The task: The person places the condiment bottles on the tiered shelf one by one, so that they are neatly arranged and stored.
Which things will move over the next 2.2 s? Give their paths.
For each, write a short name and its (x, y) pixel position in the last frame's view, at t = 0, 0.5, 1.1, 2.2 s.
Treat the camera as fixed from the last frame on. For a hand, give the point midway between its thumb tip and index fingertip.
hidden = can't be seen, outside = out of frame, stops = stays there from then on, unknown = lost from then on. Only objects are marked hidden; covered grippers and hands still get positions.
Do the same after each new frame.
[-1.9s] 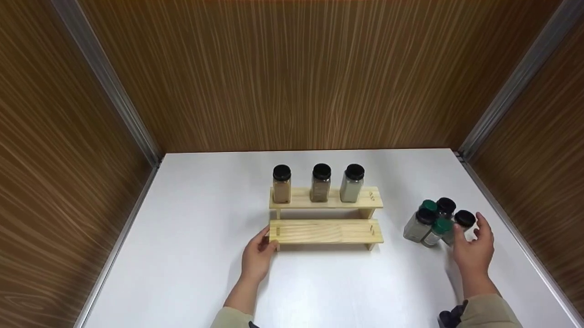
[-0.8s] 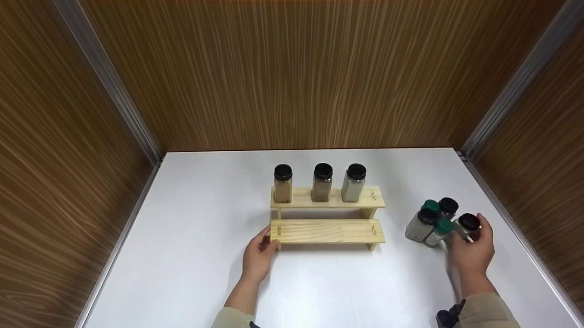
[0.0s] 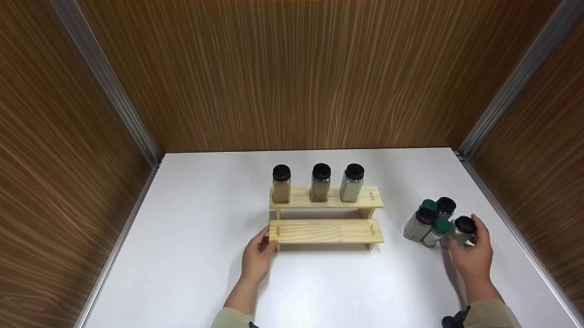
black-capped jar of pale green spice: (460, 231) (462, 235) (472, 219) (428, 192)
right hand: (467, 223) (472, 228) (481, 211) (435, 186)

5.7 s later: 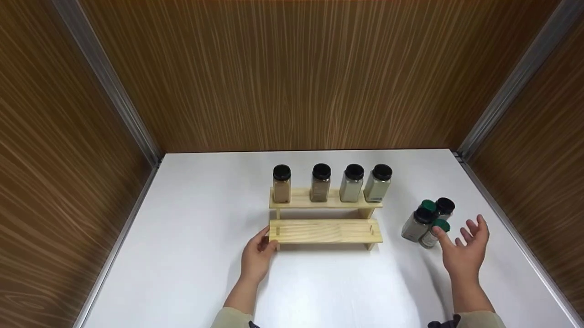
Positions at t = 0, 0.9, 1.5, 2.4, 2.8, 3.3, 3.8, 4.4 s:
small green-capped spice bottle: (434, 232) (435, 232) (433, 233) (428, 241) (416, 233) (384, 222) (351, 213) (313, 219)
right hand: (463, 219) (446, 228) (443, 227) (435, 234) (420, 227) (388, 218) (353, 209) (316, 213)

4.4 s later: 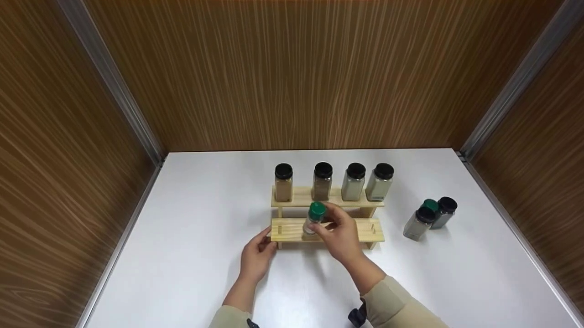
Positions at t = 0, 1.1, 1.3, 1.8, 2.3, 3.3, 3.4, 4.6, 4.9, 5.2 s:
small green-capped spice bottle: (315, 218) (288, 220) (286, 220) (282, 219) stops
right hand: (317, 212) (290, 216) (289, 217) (287, 217) (303, 222) (411, 216) (418, 213) (427, 215) stops

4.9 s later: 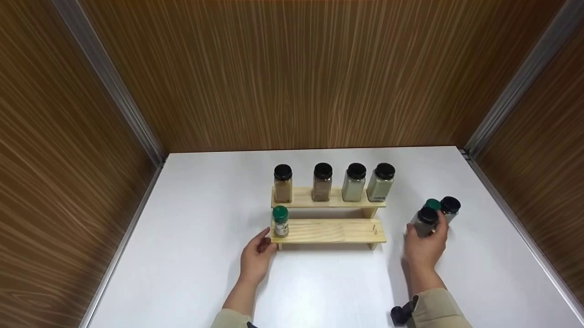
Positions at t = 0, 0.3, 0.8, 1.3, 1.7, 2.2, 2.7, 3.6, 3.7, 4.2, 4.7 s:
black-capped jar of gray spice: (423, 222) (422, 225) (418, 224) (411, 221) (384, 223) (357, 225) (341, 222) (320, 220) stops
right hand: (429, 215) (427, 219) (424, 217) (417, 215) (390, 217) (361, 219) (346, 215) (322, 213) (321, 214) (320, 212) (342, 219)

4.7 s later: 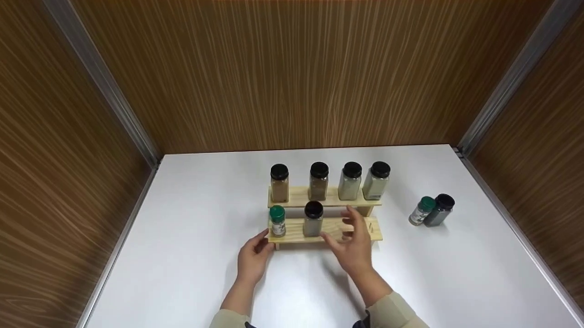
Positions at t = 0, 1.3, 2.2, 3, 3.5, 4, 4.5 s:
small green-capped spice bottle: (422, 210) (422, 211) (420, 210) (417, 216) (414, 220) (412, 227) (390, 217)
right hand: (338, 218) (424, 205) (422, 203) (419, 209) (421, 214) (418, 220) (397, 212)

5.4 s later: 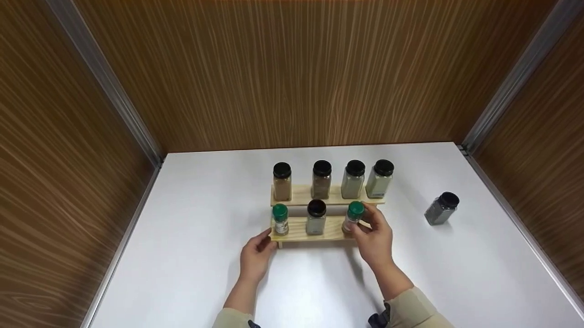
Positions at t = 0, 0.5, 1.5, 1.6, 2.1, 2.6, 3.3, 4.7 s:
black-capped jar of dark spice: (442, 209) (442, 209) (442, 209) (442, 209) (442, 209) (442, 209) (438, 210) (429, 219)
right hand: (358, 211) (351, 212) (390, 212) (409, 209) (456, 203) (458, 202) (448, 208) (436, 211)

